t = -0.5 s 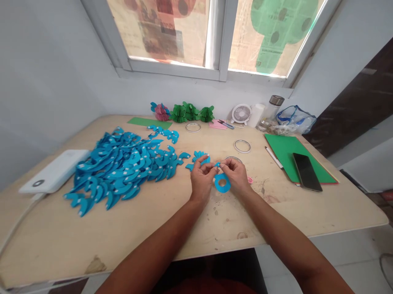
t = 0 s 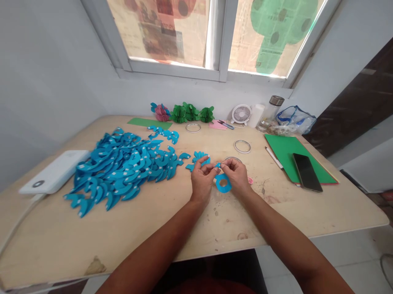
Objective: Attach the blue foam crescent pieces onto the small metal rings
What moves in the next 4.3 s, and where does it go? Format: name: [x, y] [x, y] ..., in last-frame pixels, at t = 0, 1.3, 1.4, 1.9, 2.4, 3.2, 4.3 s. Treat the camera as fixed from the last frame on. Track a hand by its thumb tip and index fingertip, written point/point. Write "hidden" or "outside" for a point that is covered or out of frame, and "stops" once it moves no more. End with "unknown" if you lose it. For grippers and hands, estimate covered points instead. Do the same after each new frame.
blue foam piece with joined loops: [222, 178] [221, 180] [221, 180] [220, 178] [220, 180] [220, 186] [210, 175]
left hand: [219, 168]/[209, 157] [216, 169]/[206, 157] [216, 169]/[206, 157] [216, 168]/[205, 157] [218, 169]/[208, 157] [222, 177]/[223, 165] [206, 165]/[201, 155]

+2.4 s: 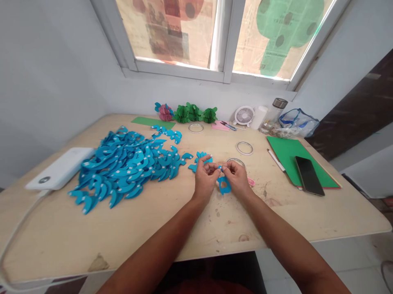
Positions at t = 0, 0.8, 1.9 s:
blue foam piece with joined loops: [223, 181] [222, 188] [213, 176]
left hand: [221, 170]/[211, 158] [225, 178]/[225, 166] [209, 166]/[204, 155]

